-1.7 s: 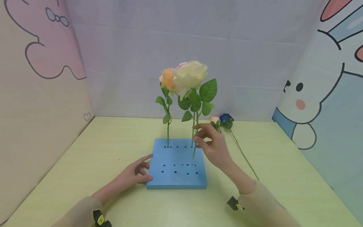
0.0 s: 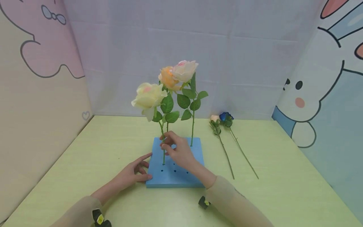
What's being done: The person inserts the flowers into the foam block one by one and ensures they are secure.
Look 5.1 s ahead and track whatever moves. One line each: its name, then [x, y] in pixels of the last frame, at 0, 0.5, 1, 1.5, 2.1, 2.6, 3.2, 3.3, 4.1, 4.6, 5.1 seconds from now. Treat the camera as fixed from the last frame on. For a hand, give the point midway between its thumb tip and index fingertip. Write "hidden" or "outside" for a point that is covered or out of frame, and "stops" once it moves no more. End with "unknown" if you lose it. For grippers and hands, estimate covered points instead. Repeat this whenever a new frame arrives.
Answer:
large cream-yellow rose: [157, 118] [154, 120] [153, 119] [153, 123] stops

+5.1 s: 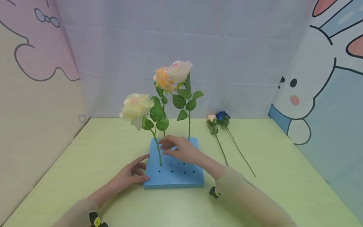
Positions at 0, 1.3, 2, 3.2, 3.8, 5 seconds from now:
small peach rose: [217, 136] [217, 136] [217, 136] [217, 136] [214, 135] [208, 126]
right hand: [160, 148] [193, 141] [209, 139] [216, 143] [217, 146] [214, 142]

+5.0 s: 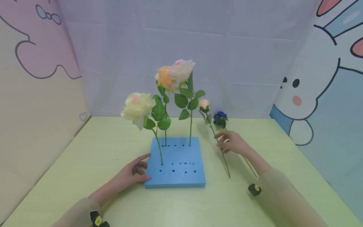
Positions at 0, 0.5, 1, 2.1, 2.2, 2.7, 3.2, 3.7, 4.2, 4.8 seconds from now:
small peach rose: [212, 127] [219, 113] [215, 106] [183, 112] [182, 112] [183, 114] [182, 114] [179, 114] [178, 116] [177, 118]
right hand: [215, 142] [217, 132] [210, 130] [179, 135] [179, 135] [180, 135] [179, 136] [177, 136] [176, 141] [175, 144]

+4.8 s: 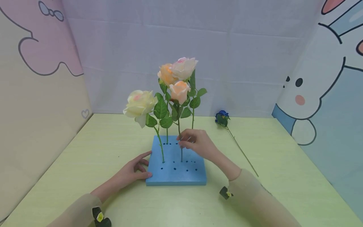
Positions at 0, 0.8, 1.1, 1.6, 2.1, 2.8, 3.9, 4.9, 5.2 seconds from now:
right hand: [177, 143] [177, 145] [178, 145] [177, 147] [179, 146] [178, 148] [215, 131] [233, 131] [233, 135]

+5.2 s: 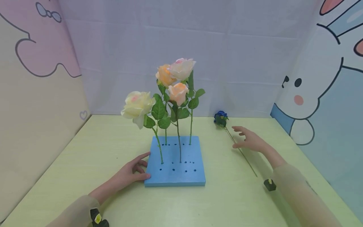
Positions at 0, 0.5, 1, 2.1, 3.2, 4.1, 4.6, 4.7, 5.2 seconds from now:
dark blue rose: [229, 131] [229, 131] [228, 134] [218, 133] [216, 122] [221, 116] [218, 113] [217, 112] [215, 108]
right hand: [232, 136] [231, 139] [231, 142] [225, 144] [221, 133] [220, 129] [217, 126] [217, 126] [212, 124]

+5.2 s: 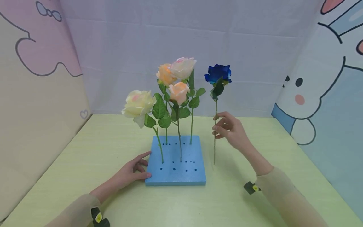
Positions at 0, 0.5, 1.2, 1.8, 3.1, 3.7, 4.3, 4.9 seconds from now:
dark blue rose: [216, 106] [209, 105] [201, 107] [196, 109] [194, 114] stops
right hand: [213, 123] [204, 123] [195, 126] [191, 127] [189, 135] [189, 137] stops

